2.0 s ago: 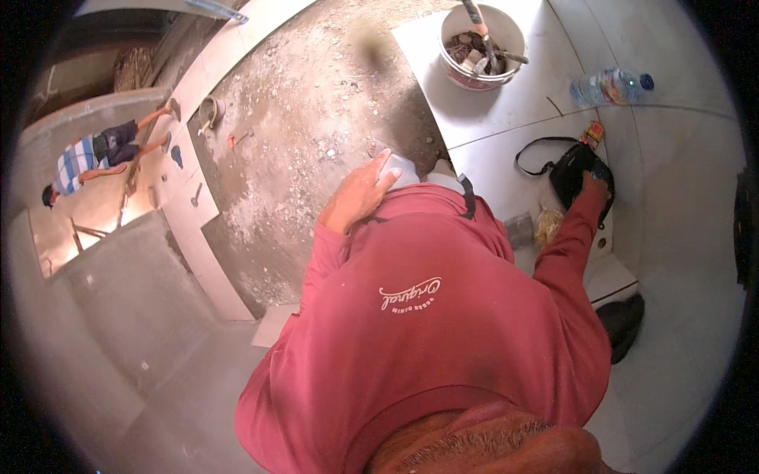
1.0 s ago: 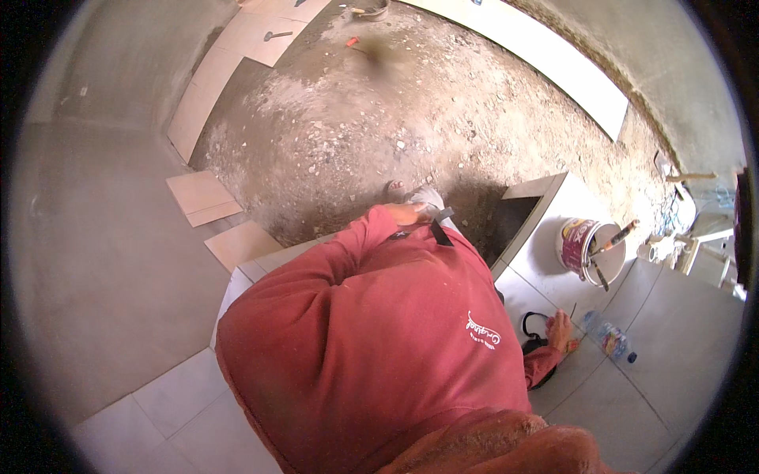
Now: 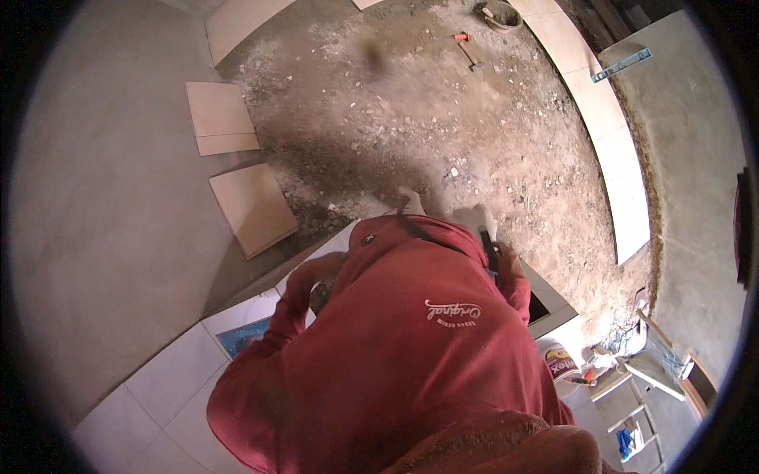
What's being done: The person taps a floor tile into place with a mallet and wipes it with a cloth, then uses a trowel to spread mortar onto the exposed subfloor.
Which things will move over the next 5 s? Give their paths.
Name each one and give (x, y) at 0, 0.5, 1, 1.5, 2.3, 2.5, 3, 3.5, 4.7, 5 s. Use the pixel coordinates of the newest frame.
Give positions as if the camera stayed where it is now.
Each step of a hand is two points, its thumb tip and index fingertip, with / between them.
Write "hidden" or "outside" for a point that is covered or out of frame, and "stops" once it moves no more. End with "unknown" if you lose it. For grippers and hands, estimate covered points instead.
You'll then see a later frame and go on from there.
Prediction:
left hand: (357, 277)/(361, 266) (369, 268)/(366, 259) (406, 159)/(397, 161) (409, 80)/(401, 89) outside/(375, 6) outside outside outside outside outside
right hand: (493, 252)/(494, 245) (507, 216)/(504, 209) (532, 139)/(531, 143) (528, 87)/(527, 89) outside/(483, 0) outside outside outside outside outside

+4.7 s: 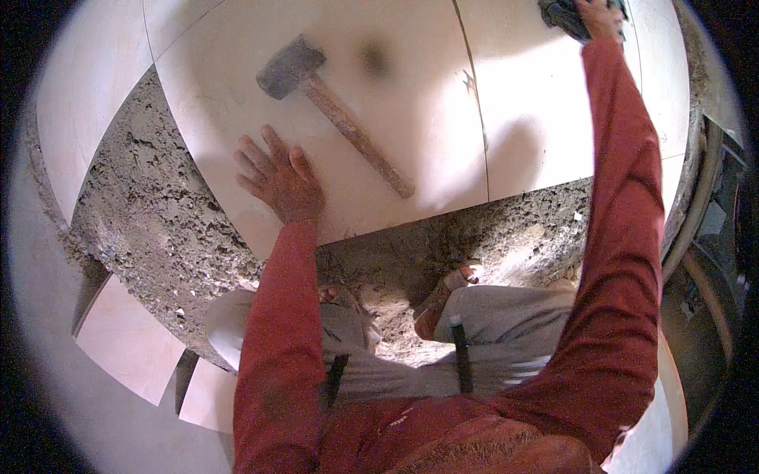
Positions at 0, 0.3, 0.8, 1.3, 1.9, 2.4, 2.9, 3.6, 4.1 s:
blue-grey cloth rag: (572, 14) (505, 2) (462, 78) (490, 211) outside (214, 18) (152, 74) outside outside
left hand: (301, 144)/(271, 125) (302, 142)/(271, 122) (301, 139)/(270, 120) (308, 134)/(274, 115) (317, 138)/(282, 117) (318, 143)/(284, 122) (312, 144)/(277, 124) (321, 139)/(284, 117) (210, 23)/(181, 13)
right hand: outside outside (474, 27)/(474, 0) (514, 227)/(511, 204) outside (195, 32)/(193, 20) (164, 45)/(157, 39) outside (469, 2)/outside

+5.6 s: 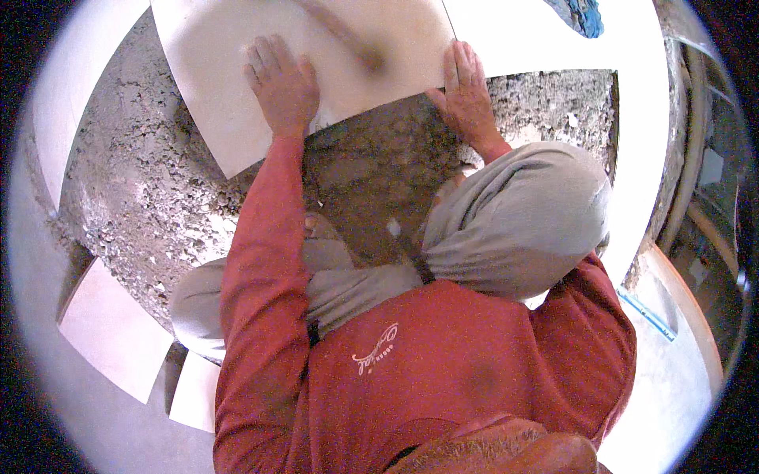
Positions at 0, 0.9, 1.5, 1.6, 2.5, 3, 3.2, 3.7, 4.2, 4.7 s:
rubber mallet with wooden handle: (326, 18) outside outside outside outside outside outside outside outside outside
left hand: (306, 58)/(275, 37) outside (215, 40)/(175, 23) (214, 41)/(174, 25) (216, 42)/(177, 26) (217, 38)/(179, 23) (211, 43)/(175, 28) (212, 39)/(175, 21) (218, 40)/(185, 26) (225, 16)/(185, 17)
right hand: (426, 92)/(450, 53) (333, 25)/(342, 1) outside outside outside outside outside outside outside outside

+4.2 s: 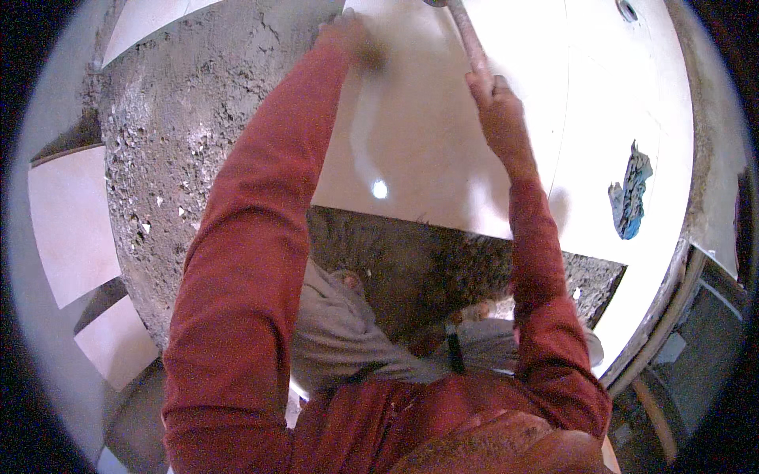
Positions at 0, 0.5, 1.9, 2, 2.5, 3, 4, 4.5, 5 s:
rubber mallet with wooden handle: (464, 26) (509, 108) stops
blue-grey cloth rag: (630, 193) (630, 193) outside (528, 4) (625, 122) (631, 129) (630, 131) (637, 163) (636, 147)
left hand: (377, 66)/(357, 25) (409, 58)/(380, 24) (411, 59)/(383, 28) (409, 59)/(381, 29) (390, 5)/outside (399, 5)/outside (561, 72)/(566, 46) (569, 93)/(572, 64) (564, 133)/(569, 100)
right hand: (473, 84)/(485, 97) (582, 144)/(576, 145) outside (520, 25)/(522, 21) (595, 125)/(610, 120) (596, 124)/(610, 120) (596, 123)/(609, 118) (599, 124)/(613, 119) (603, 127)/(617, 122)

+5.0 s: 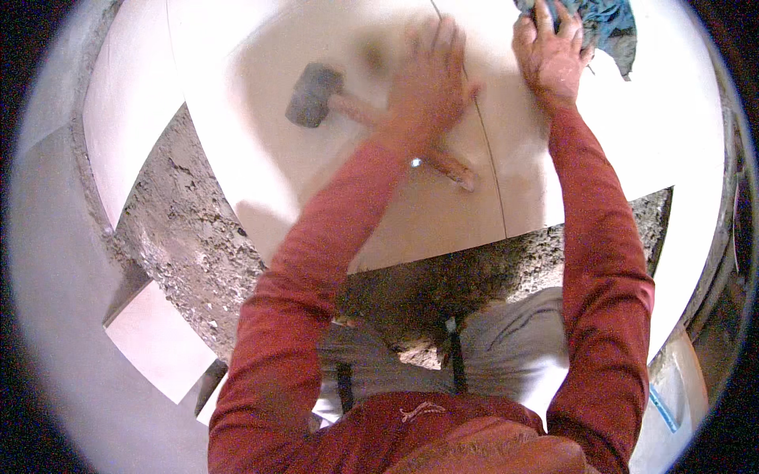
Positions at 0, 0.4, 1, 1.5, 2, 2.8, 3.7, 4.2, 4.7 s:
rubber mallet with wooden handle: (362, 113) (362, 113) (362, 113) (362, 113) (362, 113) (362, 113) outside outside (435, 11)
blue-grey cloth rag: (593, 24) (569, 6) (572, 3) (572, 3) (576, 5) (569, 1) outside stops
left hand: (479, 72)/(455, 24) outside outside outside outside (362, 1)/outside (304, 23)/outside (307, 20)/outside (310, 19)/outside
right hand: (531, 23)/(548, 2) (523, 22)/outside (527, 15)/outside (525, 16)/outside (525, 14)/outside (520, 20)/outside (519, 80)/(510, 84) (490, 50)/(508, 52) (458, 56)/(485, 57)

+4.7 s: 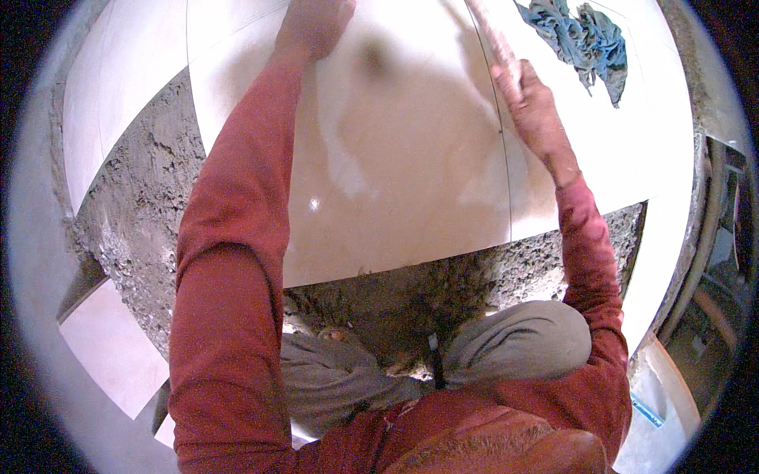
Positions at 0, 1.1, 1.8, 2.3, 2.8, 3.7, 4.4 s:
rubber mallet with wooden handle: (489, 24) outside outside outside outside outside hidden
left hand: (351, 5)/outside (351, 6)/outside (350, 5)/outside (349, 5)/outside (334, 3)/outside stops
right hand: (503, 65)/(516, 73) outside outside outside (491, 17)/(510, 26) outside outside

